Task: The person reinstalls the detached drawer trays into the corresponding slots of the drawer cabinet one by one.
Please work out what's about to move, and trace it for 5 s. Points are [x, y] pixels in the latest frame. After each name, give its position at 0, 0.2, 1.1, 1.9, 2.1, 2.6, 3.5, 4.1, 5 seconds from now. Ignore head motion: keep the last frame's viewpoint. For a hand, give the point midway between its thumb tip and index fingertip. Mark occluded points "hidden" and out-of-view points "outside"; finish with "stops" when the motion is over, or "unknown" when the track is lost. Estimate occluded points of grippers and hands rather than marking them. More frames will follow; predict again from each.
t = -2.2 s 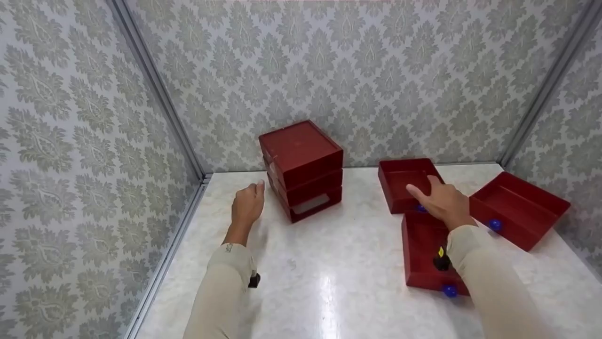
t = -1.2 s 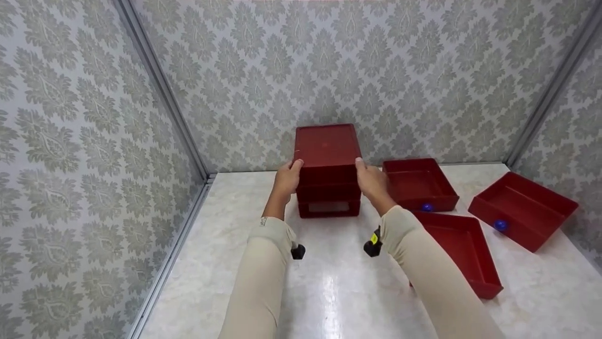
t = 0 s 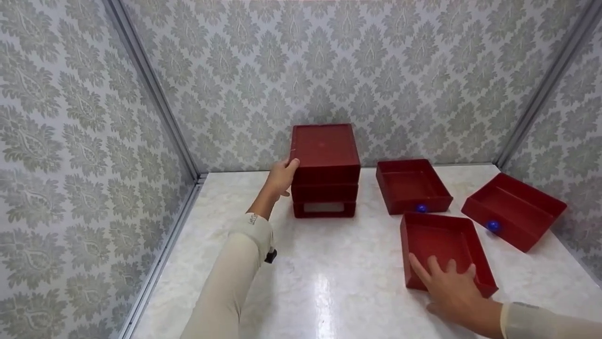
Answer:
red drawer tray with blue knob: [446, 250] [445, 250] [426, 254] [343, 253] [336, 249] [327, 237] [325, 230] [326, 226] [326, 211]
right hand: [414, 283] [427, 291] [401, 314] [317, 309] [316, 295] [303, 267] [303, 268] [306, 274] [306, 239]

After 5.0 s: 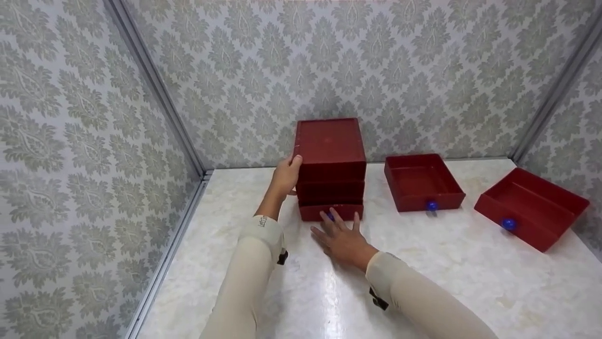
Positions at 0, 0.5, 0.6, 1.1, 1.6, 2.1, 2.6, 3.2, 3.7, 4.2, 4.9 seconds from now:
red drawer tray with blue knob: [423, 183] [423, 183] [423, 183] [423, 183] [423, 183] [423, 183] [422, 183] [422, 187] [414, 187] [407, 216] [384, 247]

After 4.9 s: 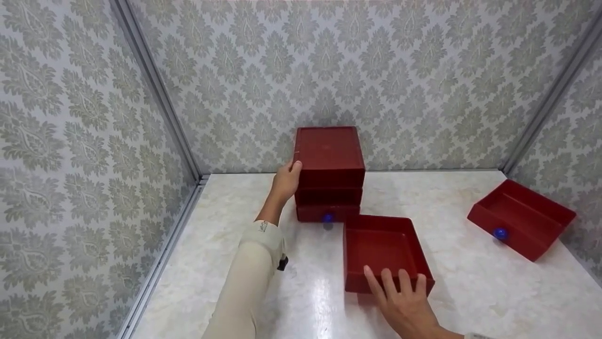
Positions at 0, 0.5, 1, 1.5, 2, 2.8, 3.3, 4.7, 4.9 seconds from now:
red drawer tray with blue knob: [385, 253] [347, 253] [331, 235] [332, 229] [331, 226] [329, 214] [330, 208] hidden [329, 197]
right hand: [369, 286] [331, 281] [315, 264] [313, 254] [312, 251] [311, 229] [320, 225] unknown

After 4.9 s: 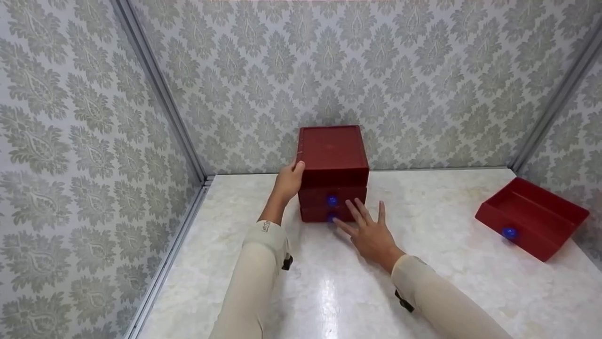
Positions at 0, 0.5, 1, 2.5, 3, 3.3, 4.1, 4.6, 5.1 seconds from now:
red drawer tray with blue knob: [531, 218] [531, 218] [531, 218] [531, 216] [531, 216] [531, 218] [528, 218] [514, 215] [452, 208]

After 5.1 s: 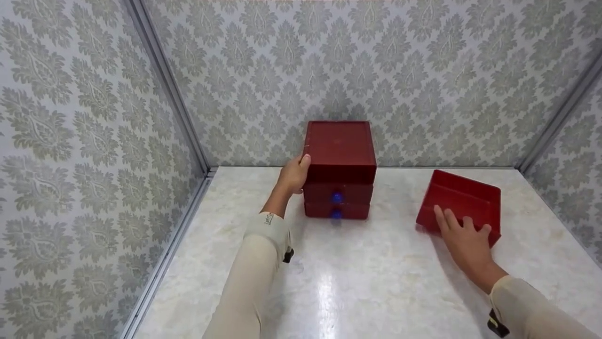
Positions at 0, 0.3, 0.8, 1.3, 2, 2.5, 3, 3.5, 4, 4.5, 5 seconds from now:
red drawer tray with blue knob: [461, 207] [438, 218] [408, 239] [390, 249] [349, 239] [345, 218] [341, 214] [343, 210] [344, 207] [344, 198] [338, 191]
right hand: [442, 230] [422, 243] [397, 273] [366, 294] [341, 283] [333, 259] [326, 252] [324, 246] [329, 240] [329, 228] [320, 212]

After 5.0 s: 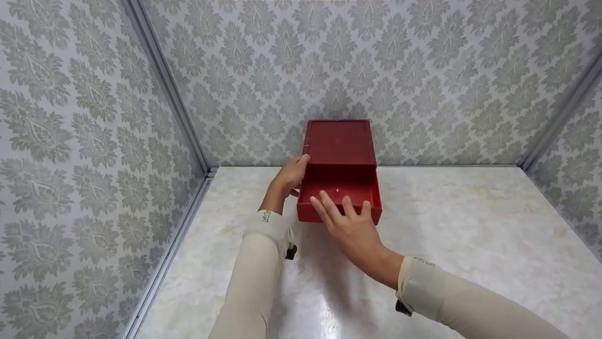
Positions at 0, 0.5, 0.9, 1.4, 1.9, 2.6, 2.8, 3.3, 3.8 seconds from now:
red drawer tray with blue knob: [339, 190] [339, 190] [339, 191] [339, 189] [338, 188] [338, 180] [338, 178] stops
right hand: [321, 212] [319, 231] [317, 257] [325, 248] [325, 242] [329, 220] [331, 217] [338, 218] [332, 216]

